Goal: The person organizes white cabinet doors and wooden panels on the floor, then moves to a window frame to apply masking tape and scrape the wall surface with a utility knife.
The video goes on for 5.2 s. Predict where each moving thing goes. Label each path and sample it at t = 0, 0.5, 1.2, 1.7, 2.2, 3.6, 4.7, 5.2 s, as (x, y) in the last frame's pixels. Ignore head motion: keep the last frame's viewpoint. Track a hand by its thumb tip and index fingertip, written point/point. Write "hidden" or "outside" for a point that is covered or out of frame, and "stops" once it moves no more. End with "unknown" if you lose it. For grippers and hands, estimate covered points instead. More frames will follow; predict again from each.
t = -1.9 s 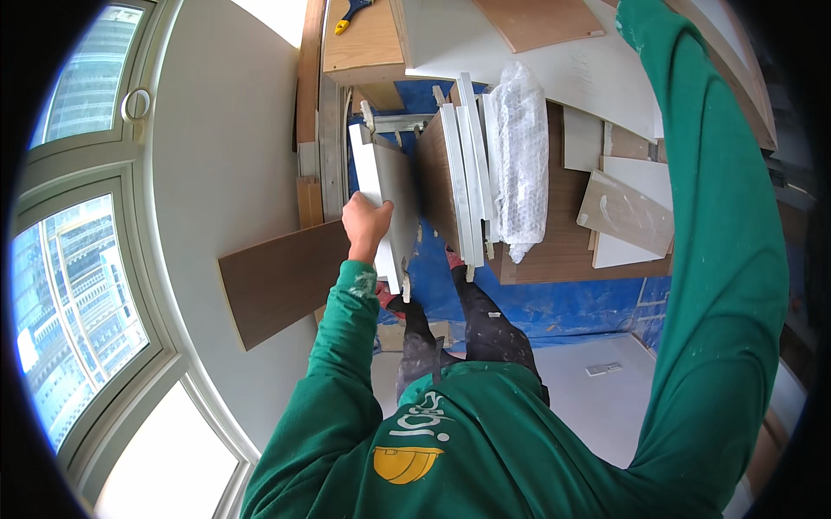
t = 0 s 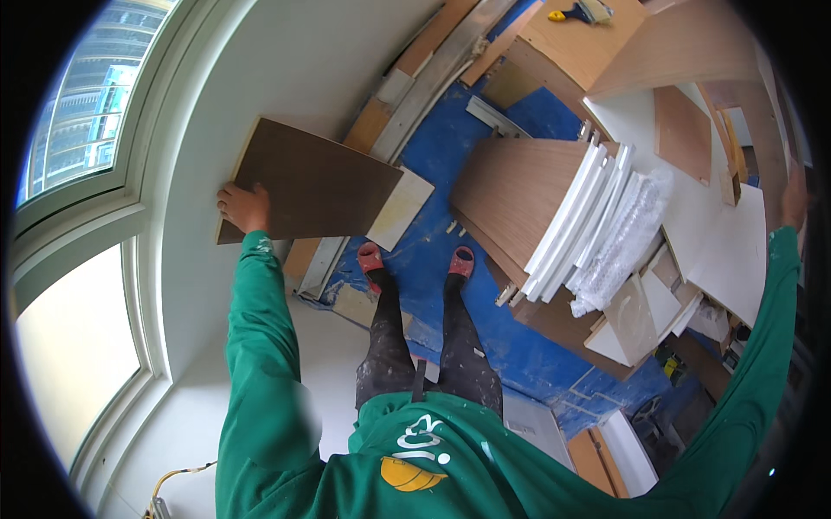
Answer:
dark brown plywood panel with orange-tan back: (312, 184) (331, 206) (414, 186) (463, 167) (500, 169) (512, 162) (512, 162) hidden
left hand: (259, 185)/(231, 185) (302, 233)/(284, 224) (402, 221)/(391, 200) (478, 177)/(464, 168) (541, 190)/(520, 178) (347, 392)/(352, 390) (294, 377)/(297, 369) (228, 518)/(224, 516)

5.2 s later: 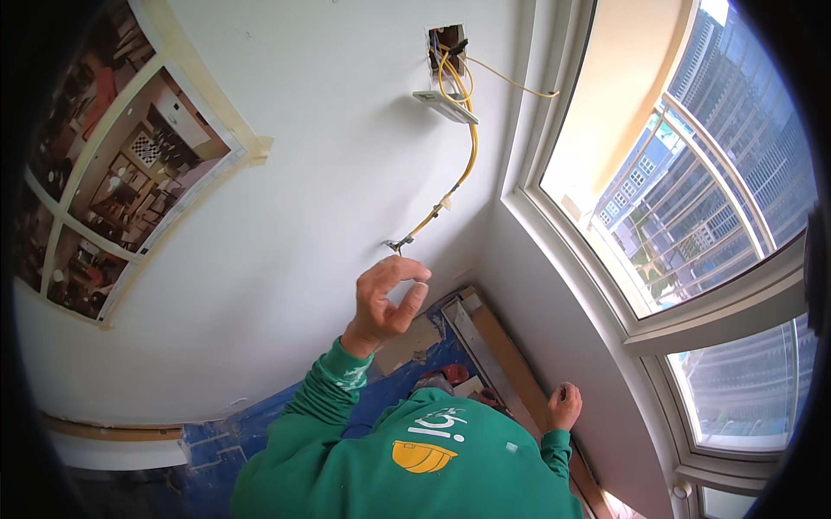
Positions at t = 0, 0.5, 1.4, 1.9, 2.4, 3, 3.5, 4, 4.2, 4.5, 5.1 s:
left hand: (421, 285)/(423, 276) (252, 353)/(253, 349) (203, 248)/(193, 250) (202, 254)/(186, 258) (202, 251)/(187, 257) (184, 295)/(156, 287) (187, 286)/(159, 278) (197, 276)/(172, 264) (190, 284)/(163, 274) (186, 290)/(159, 280) (190, 282)/(161, 271)
right hand: (560, 391)/(564, 387) (573, 292)/(575, 286) (559, 232)/(562, 227) (557, 235)/(564, 230) (555, 236)/(562, 230) (557, 237)/(565, 232) (555, 236)/(563, 231) (553, 232)/(562, 227) stops

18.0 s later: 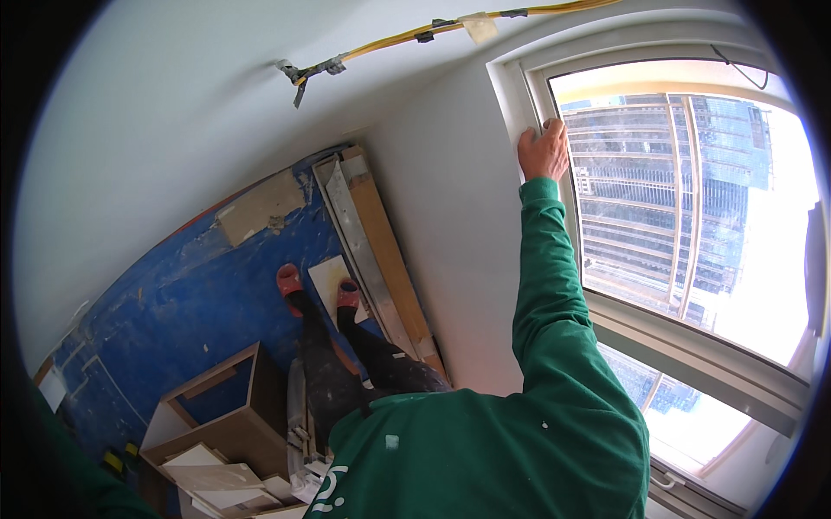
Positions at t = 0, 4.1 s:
right hand: (532, 128)/(547, 122) (529, 102)/(545, 101)

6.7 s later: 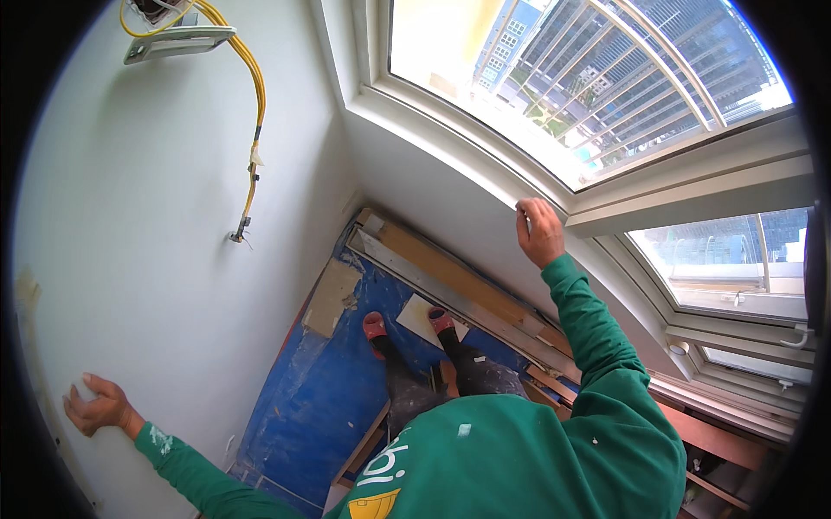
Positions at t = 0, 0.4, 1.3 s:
left hand: (83, 370)/(74, 381) (353, 314)/(346, 305) (405, 270)/(399, 261)
right hand: (521, 212)/(522, 206) (480, 221)/(470, 222) (415, 259)/(412, 262)

